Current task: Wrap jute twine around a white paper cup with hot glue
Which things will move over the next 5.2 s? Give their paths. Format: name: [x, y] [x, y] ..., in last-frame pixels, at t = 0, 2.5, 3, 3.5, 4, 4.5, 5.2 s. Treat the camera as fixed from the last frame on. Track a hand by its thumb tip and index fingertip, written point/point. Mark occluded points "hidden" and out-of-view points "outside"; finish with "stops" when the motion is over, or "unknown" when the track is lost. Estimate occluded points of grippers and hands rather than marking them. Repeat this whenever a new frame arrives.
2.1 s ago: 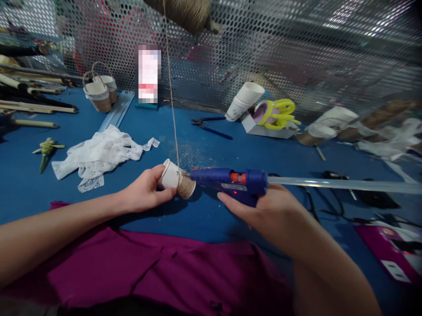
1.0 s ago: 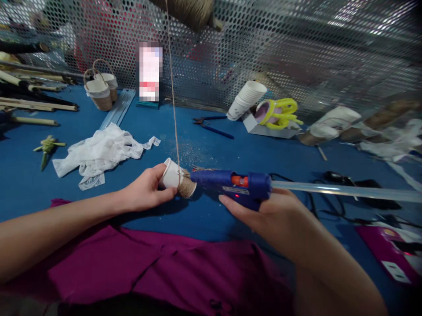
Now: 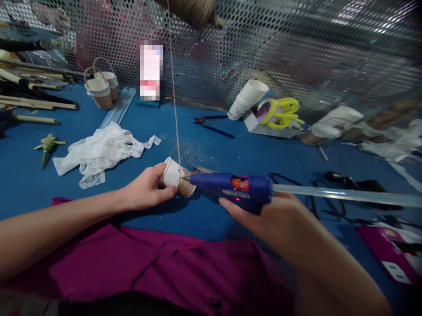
twine-wrapped white paper cup: [179, 177] [180, 179] [180, 179] [180, 178] [179, 177] [182, 184] [186, 193]
blue hot glue gun: [236, 188] hidden [235, 177] [239, 181] [238, 142] [237, 154] [237, 154]
jute twine strand: [176, 123] [176, 123] [176, 123] [176, 123] [176, 123] [176, 123] [201, 133]
left hand: [179, 189]/[183, 177] [176, 191]/[180, 185] [175, 191]/[178, 186] [176, 190]/[181, 182] [176, 188]/[180, 180] [178, 195]/[182, 189] [183, 206]/[184, 197]

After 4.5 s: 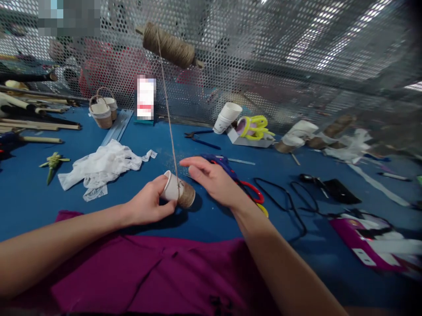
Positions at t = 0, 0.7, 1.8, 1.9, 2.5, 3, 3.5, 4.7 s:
twine-wrapped white paper cup: [178, 190] [182, 198] [185, 200] [185, 200] [183, 198] [177, 198] [182, 202] [184, 212]
jute twine strand: [171, 139] [191, 147] [187, 148] [187, 148] [183, 148] [176, 149] [179, 148] [212, 120]
left hand: [175, 201]/[178, 195] [180, 210]/[180, 202] [181, 209]/[177, 217] [180, 207]/[176, 217] [181, 208]/[178, 208] [179, 203]/[179, 200] [183, 210]/[184, 203] [183, 223]/[185, 216]
right hand: [189, 166]/[183, 164] [192, 181]/[193, 182] [188, 182]/[189, 185] [187, 182]/[188, 185] [184, 185]/[184, 187] [177, 193]/[180, 187] [187, 170]/[178, 156] [223, 128]/[213, 128]

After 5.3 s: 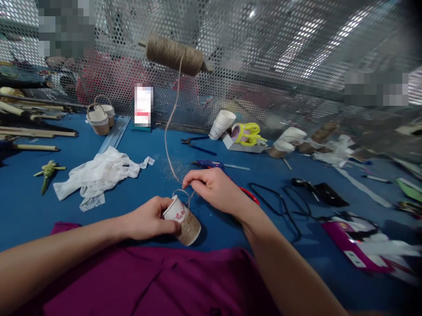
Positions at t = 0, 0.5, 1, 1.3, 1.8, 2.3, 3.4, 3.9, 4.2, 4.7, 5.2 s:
twine-wrapped white paper cup: [183, 221] [181, 215] [175, 202] [175, 202] [174, 201] [172, 197] stops
blue hot glue gun: [212, 165] [212, 165] [214, 169] [214, 167] [237, 161] [223, 196] hidden hidden [219, 204] [219, 201] [220, 196]
jute twine strand: [167, 151] [154, 149] stops
left hand: [181, 231]/[184, 224] [180, 223]/[183, 215] [177, 210]/[176, 205] [179, 205]/[178, 204] [178, 197]/[177, 203] [172, 188]/[174, 198] stops
right hand: [192, 185]/[180, 193] [177, 161]/[172, 146] [218, 173]/[220, 175] [215, 174]/[217, 170] [222, 170]/[218, 167] [209, 205]/[211, 204] unknown

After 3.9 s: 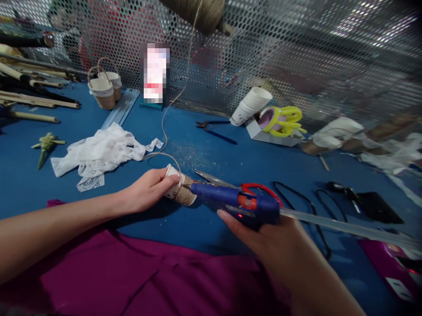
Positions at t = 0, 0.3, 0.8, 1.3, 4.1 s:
blue hot glue gun: hidden [238, 204] [241, 201] [241, 195] [241, 208]

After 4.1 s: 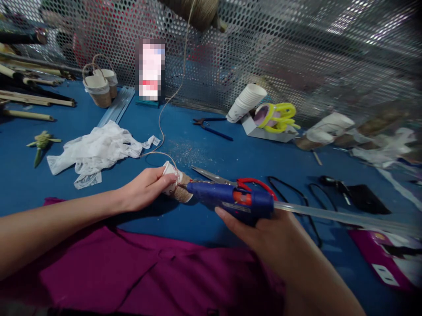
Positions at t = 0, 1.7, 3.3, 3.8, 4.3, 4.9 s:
blue hot glue gun: [235, 200] hidden [235, 200] [238, 189] [246, 161] [220, 153]
left hand: [178, 173]/[182, 184] [178, 178]/[177, 192] [178, 173]/[187, 184] [178, 176]/[182, 188] [175, 170]/[177, 181] [177, 171]/[184, 179]

